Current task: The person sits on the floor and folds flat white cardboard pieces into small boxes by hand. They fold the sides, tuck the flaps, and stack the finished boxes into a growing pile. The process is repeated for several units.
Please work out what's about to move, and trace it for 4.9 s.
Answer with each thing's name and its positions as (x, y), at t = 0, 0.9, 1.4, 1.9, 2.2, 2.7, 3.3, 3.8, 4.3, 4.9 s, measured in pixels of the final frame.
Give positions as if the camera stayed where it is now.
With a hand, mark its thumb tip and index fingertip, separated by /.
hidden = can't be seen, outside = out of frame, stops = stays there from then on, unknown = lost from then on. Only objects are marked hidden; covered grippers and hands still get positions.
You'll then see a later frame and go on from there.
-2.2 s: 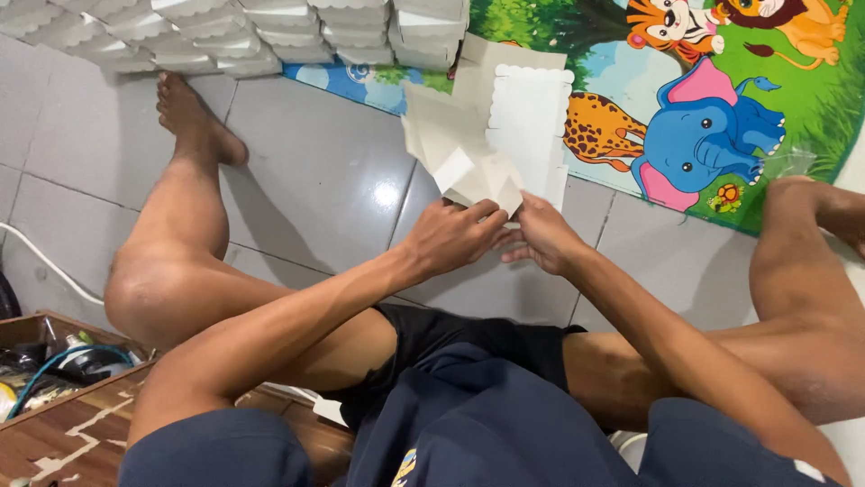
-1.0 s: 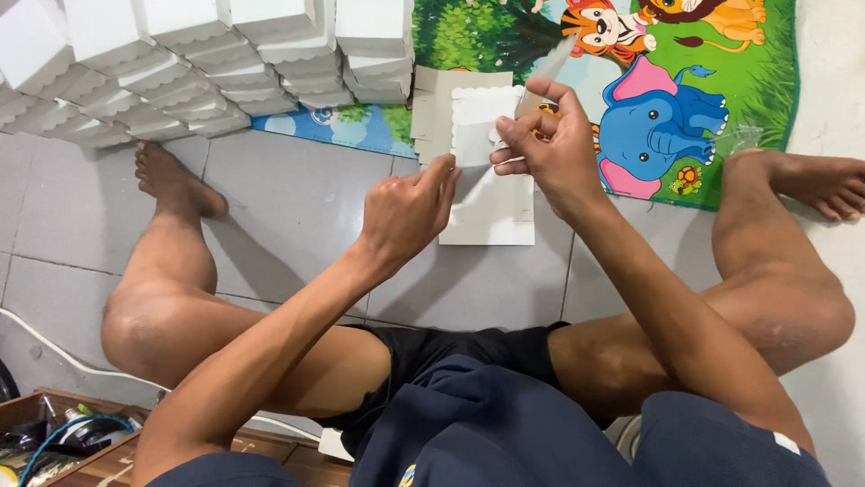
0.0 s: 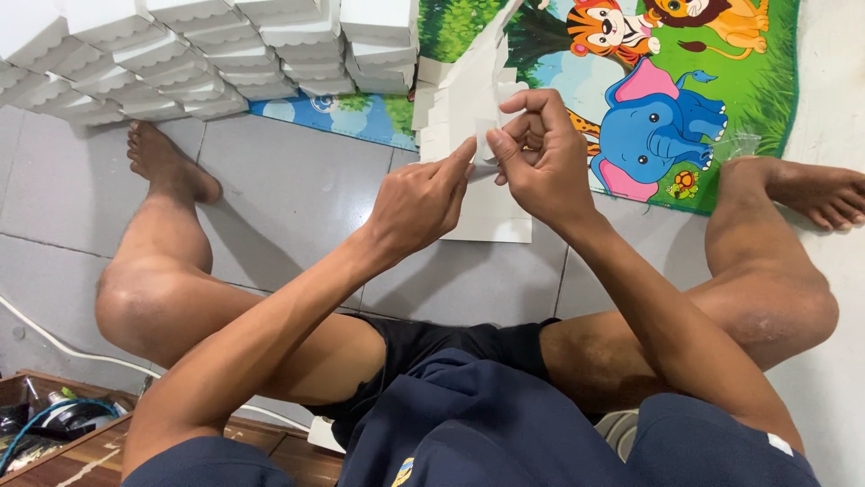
white cardboard box blank: (462, 108) (456, 101) (474, 157) (474, 156) (470, 164) (460, 136) (457, 159) (448, 179) (441, 155) (458, 149)
left hand: (464, 172)/(474, 142) (468, 181)/(475, 129) (461, 158)/(472, 137) (464, 149)/(468, 132) (470, 153)/(476, 151) (469, 168)/(484, 122) (428, 94)/(390, 94) (403, 167)/(436, 116) (382, 130)/(392, 98) (438, 130)/(428, 122)
right hand: (491, 132)/(506, 114) (480, 142)/(484, 128) (486, 122)/(494, 141) (490, 132)/(488, 135) (475, 152)/(492, 158) (474, 160)/(485, 149) (473, 142)/(468, 145) (471, 157)/(461, 144) (488, 139)/(497, 134) (486, 130)/(490, 121)

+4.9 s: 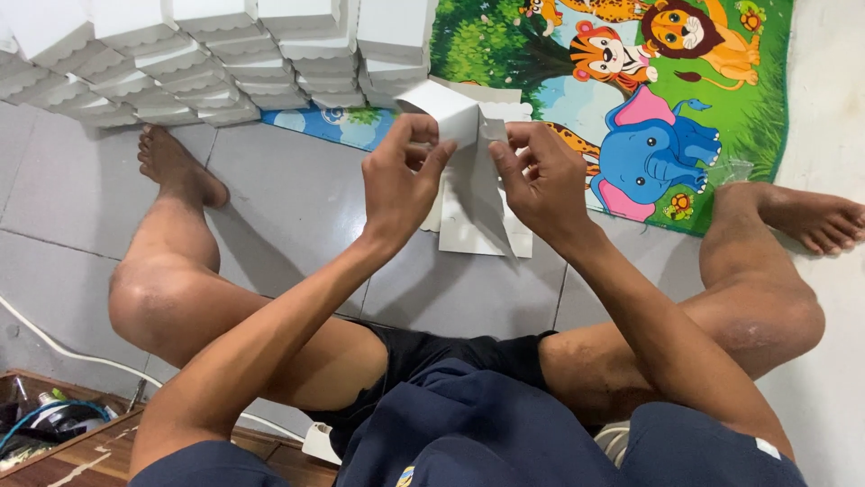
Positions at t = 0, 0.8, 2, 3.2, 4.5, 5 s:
white cardboard box blank: (466, 162) (465, 165) (469, 146) (460, 136) (474, 122) (458, 150)
left hand: (448, 144)/(439, 136) (479, 166)/(475, 164) (482, 168)/(491, 150) (495, 175)/(480, 144) (439, 150)/(455, 102) (405, 121)/(412, 146)
right hand: (494, 145)/(498, 137) (493, 155)/(499, 156) (489, 161)/(498, 161) (494, 140)/(523, 136) (520, 139)/(517, 101) (520, 137)/(500, 122)

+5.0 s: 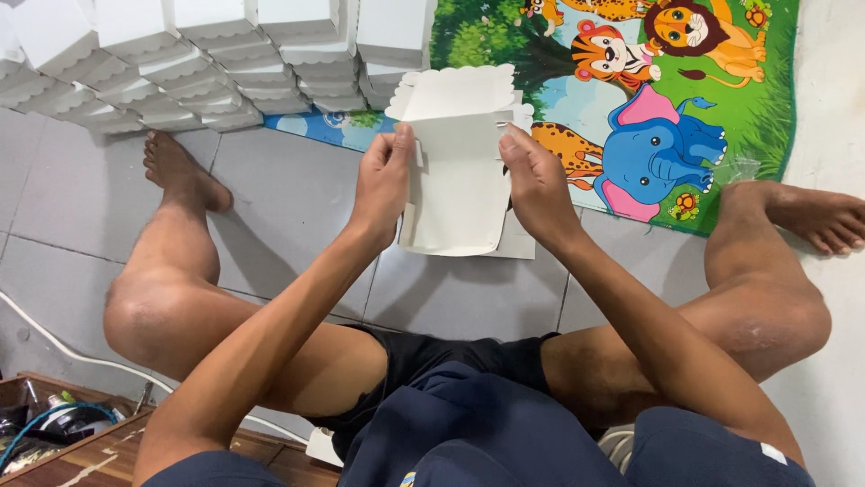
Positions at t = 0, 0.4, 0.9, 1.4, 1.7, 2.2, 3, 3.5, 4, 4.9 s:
white cardboard box blank: (456, 156) (445, 139) (437, 127) (444, 132) (456, 133) (462, 131) (456, 136) (476, 136) (459, 149) (468, 156)
left hand: (403, 127)/(410, 151) (383, 121)/(394, 138) (379, 116)/(391, 138) (400, 112)/(414, 138) (409, 105)/(447, 116) (427, 133)/(457, 124) (445, 157)/(454, 134) (453, 147)/(457, 132) (415, 127)/(437, 153) (434, 128)/(438, 126)
right hand: (517, 142)/(498, 127) (512, 139)/(477, 131) (498, 145)/(474, 139) (499, 148)/(488, 130) (517, 135)/(512, 113) (519, 128)/(512, 107) (523, 127)/(505, 110) (538, 114)/(504, 129) (514, 118)/(472, 128) (544, 105)/(546, 105)

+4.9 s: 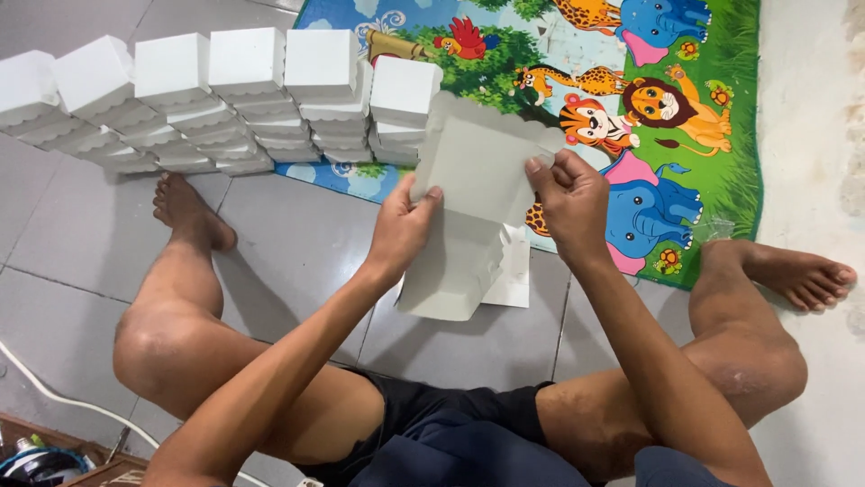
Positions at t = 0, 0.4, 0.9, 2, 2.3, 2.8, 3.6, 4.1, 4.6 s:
white cardboard box blank: (470, 210) (463, 223) (466, 227) (456, 215) (453, 206) (457, 213) (449, 244) (438, 220) (452, 233)
left hand: (442, 185)/(445, 182) (477, 200)/(462, 205) (463, 202)/(463, 191) (475, 212)/(472, 206) (476, 218)/(473, 209) (469, 217)/(479, 216) (473, 225)/(470, 220) (470, 218)/(465, 213) (461, 213)/(468, 215)
right hand: (538, 168)/(539, 168) (476, 214)/(476, 206) (483, 199)/(487, 196) (483, 202)/(486, 203) (483, 204)/(485, 206) (485, 204)/(492, 207) (477, 221)/(481, 231) (474, 219)/(476, 223) (468, 223)/(477, 222)

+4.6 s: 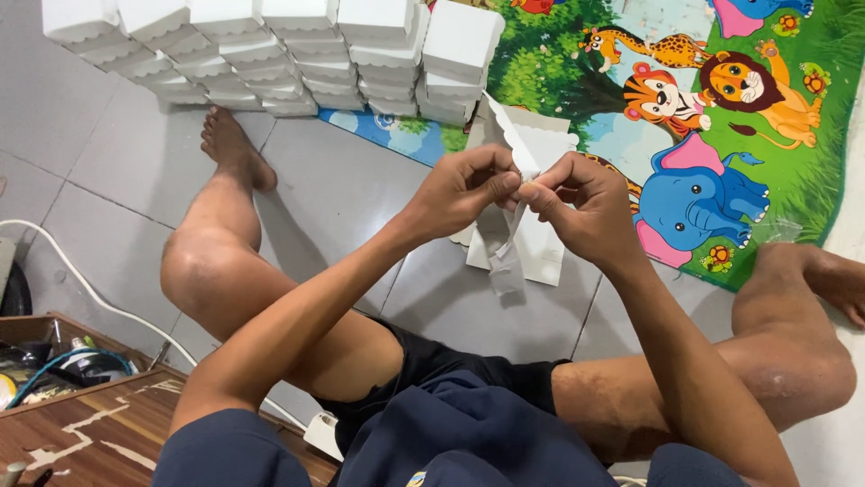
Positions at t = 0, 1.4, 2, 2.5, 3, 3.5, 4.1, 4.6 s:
white cardboard box blank: (503, 196) (517, 202) (503, 176) (501, 145) (476, 137) (481, 118) (528, 145) (505, 188)
left hand: (516, 176)/(523, 180) (518, 165)/(526, 174) (538, 193)/(544, 162) (528, 220)/(528, 204) (513, 172)/(509, 168) (511, 195)/(517, 192) (511, 160)/(499, 173) (514, 175)/(503, 186)
right hand: (523, 187)/(532, 189) (540, 171)/(541, 162) (548, 165)/(549, 126) (557, 153)/(562, 124) (495, 217)/(521, 138) (527, 172)/(539, 163) (534, 172)/(533, 159) (521, 174)/(515, 190)

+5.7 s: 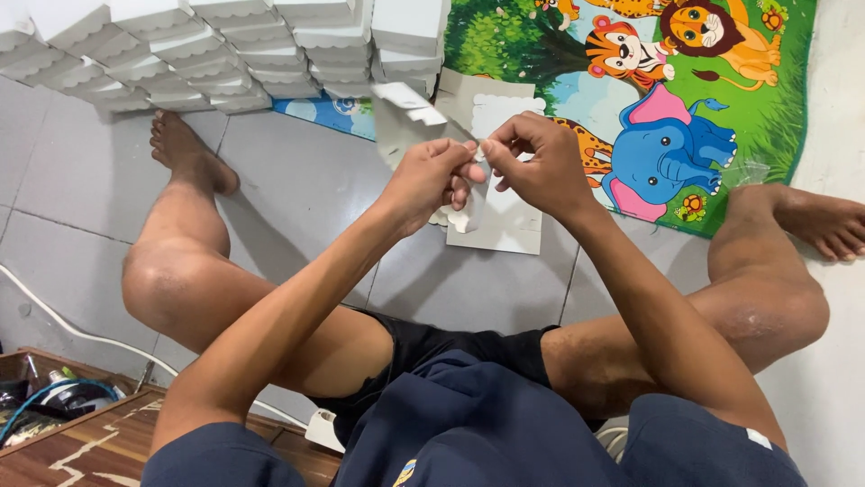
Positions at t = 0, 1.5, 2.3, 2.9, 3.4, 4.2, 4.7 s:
white cardboard box blank: (430, 149) (460, 156) (470, 167) (474, 179) (469, 181) (469, 175) (471, 185)
left hand: (473, 149)/(475, 159) (487, 148)/(487, 149) (488, 151)/(489, 166) (487, 147)/(494, 164) (478, 154)/(486, 162) (482, 153)/(493, 158) (485, 160)/(493, 156)
right hand: (485, 145)/(488, 155) (502, 135)/(507, 145) (499, 135)/(504, 149) (501, 136)/(509, 148) (496, 142)/(501, 147) (498, 146)/(492, 155) (500, 142)/(499, 149)

